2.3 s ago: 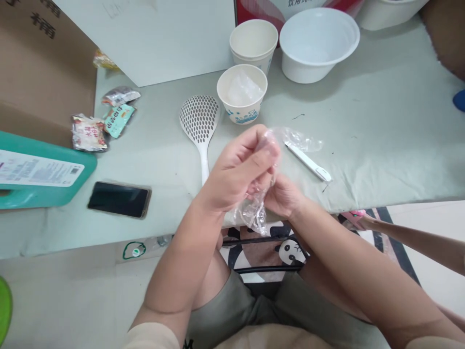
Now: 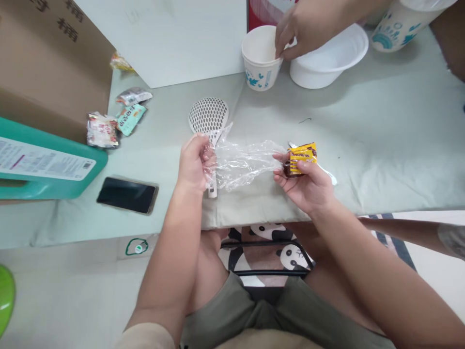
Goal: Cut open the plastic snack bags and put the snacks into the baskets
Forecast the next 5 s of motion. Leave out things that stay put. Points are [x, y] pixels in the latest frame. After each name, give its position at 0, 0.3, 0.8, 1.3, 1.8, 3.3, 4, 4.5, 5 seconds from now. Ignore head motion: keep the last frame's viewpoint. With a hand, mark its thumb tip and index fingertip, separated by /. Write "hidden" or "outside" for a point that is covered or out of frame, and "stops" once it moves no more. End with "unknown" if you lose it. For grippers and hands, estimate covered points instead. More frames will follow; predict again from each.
empty clear plastic bag: [243, 163] [246, 164] [242, 166] [243, 164] [242, 163] [243, 162] [242, 161] [241, 154] [238, 155]
small yellow and brown snack packet: [301, 159] [300, 160] [297, 160] [299, 159] [298, 161] [299, 160] [317, 148] [355, 27] [336, 58]
left hand: [208, 138]/[200, 147] [214, 139]/[204, 150] [212, 140]/[200, 150] [213, 140]/[201, 149] [211, 138]/[199, 151] [210, 139]/[200, 150] [214, 132]/[203, 147] [220, 127]/[207, 141] [221, 125]/[210, 137]
right hand: [293, 162]/[289, 155] [293, 162]/[288, 156] [289, 163]/[285, 156] [290, 161]/[284, 157] [289, 165]/[285, 157] [289, 163]/[286, 156] [299, 155]/[316, 143] [344, 51]/[356, 26] [335, 44]/[343, 18]

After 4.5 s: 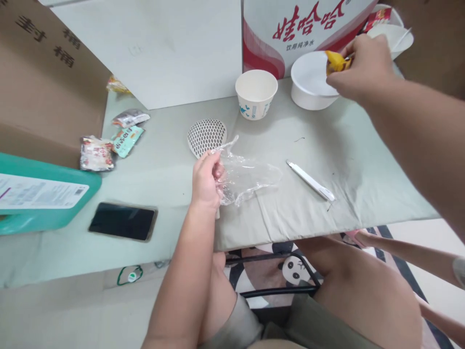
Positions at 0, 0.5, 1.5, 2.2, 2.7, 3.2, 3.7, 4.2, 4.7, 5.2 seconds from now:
empty clear plastic bag: [246, 177] [243, 178] [257, 182] [253, 178] [249, 181] [269, 185] [310, 178] [267, 176] [258, 184] [266, 171]
small yellow and brown snack packet: [337, 63] [324, 87] stops
left hand: [225, 153]/[211, 166] [226, 151]/[214, 162] [226, 163]/[230, 168] [221, 156]/[221, 164] [206, 158]/[206, 168] [218, 173]/[226, 190] [248, 173]/[274, 186] [245, 169]/[240, 182] [216, 154]/[220, 161] [233, 181]/[239, 174]
right hand: [329, 80]/[338, 62] [322, 76]/[328, 58] [264, 201]/[262, 192] [273, 184]/[273, 175] [280, 189]/[278, 181] [312, 165]/[319, 171] [329, 166]/[303, 181] [294, 173]/[290, 151] [285, 180]/[286, 159] [295, 178]/[292, 166]

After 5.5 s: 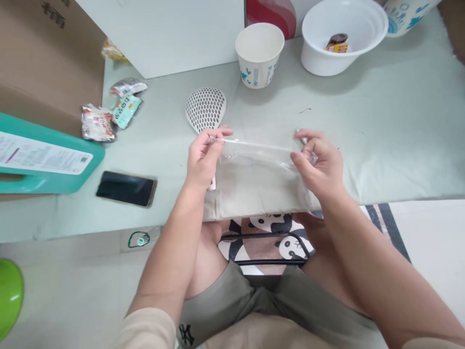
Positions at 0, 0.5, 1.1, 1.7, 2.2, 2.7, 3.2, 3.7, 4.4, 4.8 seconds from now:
empty clear plastic bag: [258, 152] [254, 150] [263, 152] [239, 165] [267, 166] [274, 168] [264, 161] [271, 166] [264, 166] [247, 152]
left hand: [224, 138]/[224, 144] [221, 127]/[214, 132] [232, 145]/[223, 149] [229, 131]/[206, 113] [242, 156]/[247, 160] [272, 185]/[265, 190] [248, 136]/[266, 155] [272, 173]/[266, 176] [267, 173]/[273, 162] [254, 159]/[253, 151]
right hand: [289, 152]/[306, 161] [280, 157]/[294, 157] [300, 144]/[304, 148] [260, 209]/[254, 201] [285, 169]/[261, 167] [289, 143]/[276, 143] [271, 184]/[261, 188] [275, 183]/[260, 172] [271, 182]/[254, 175] [263, 158]/[256, 154]

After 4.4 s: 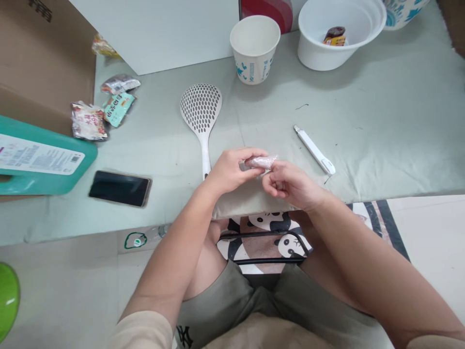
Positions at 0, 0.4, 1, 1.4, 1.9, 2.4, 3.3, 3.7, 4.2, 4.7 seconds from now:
empty clear plastic bag: [261, 163] [243, 150] [255, 149] [238, 148] [261, 140] hidden hidden hidden hidden hidden
white plastic strainer spoon: [201, 120] [201, 120] [201, 120] [201, 120] [201, 120] [201, 120] [178, 114] [48, 40] hidden hidden
left hand: [264, 171]/[270, 159] [250, 156]/[250, 148] [254, 144]/[256, 154] [237, 149]/[240, 151] [208, 142]/[212, 152] [171, 134]/[176, 145] [93, 145]/[107, 148] [40, 153]/[65, 136] [57, 147]/[68, 130] [56, 151]/[70, 134]
right hand: [269, 179]/[250, 173] [259, 155]/[253, 152] [260, 153]/[257, 148] [232, 151]/[241, 150] [257, 143]/[261, 138] unknown

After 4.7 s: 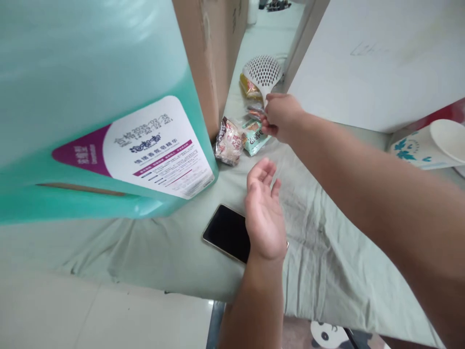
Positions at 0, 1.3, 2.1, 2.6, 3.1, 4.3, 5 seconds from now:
white plastic strainer spoon: hidden [321, 169] [380, 180] stops
orange and dark snack in clear bag: [256, 115] [296, 193] [296, 178] [315, 187] [419, 247] [422, 255] [428, 245]
yellow snack in clear bag: hidden [272, 159] [296, 151] stops
left hand: [250, 178]/[266, 160] [308, 195]/[324, 196] [320, 204]/[323, 181] [357, 218]/[371, 202] outside outside outside

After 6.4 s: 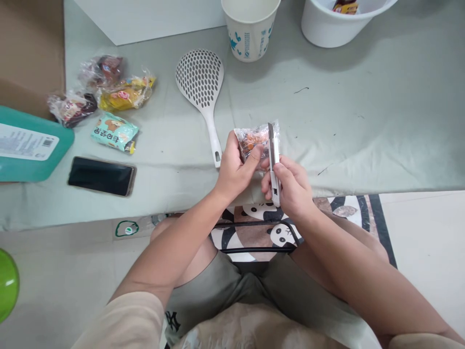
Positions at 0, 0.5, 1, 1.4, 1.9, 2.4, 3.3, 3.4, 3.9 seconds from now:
white utility knife: [274, 164] [267, 177] [261, 176] [260, 180] [256, 183] [311, 137] [316, 147] stops
orange and dark snack in clear bag: [256, 143] [256, 156] [247, 151] [244, 142] [229, 128] [232, 133] [233, 147] [234, 147] [256, 173]
left hand: [263, 141]/[253, 144] [260, 159]/[252, 157] [247, 149]/[242, 154] [242, 140]/[235, 144] [220, 122]/[218, 121] [219, 127]/[219, 126] [216, 120]/[216, 131] [220, 122]/[219, 128] [262, 168]/[263, 157]
right hand: [270, 158]/[263, 167] [263, 172]/[259, 184] [255, 173]/[255, 185] [253, 178]/[252, 190] [249, 183]/[250, 196] [307, 139]/[314, 129] [258, 189]/[245, 191] [267, 185]/[257, 185] [273, 160]/[268, 153]

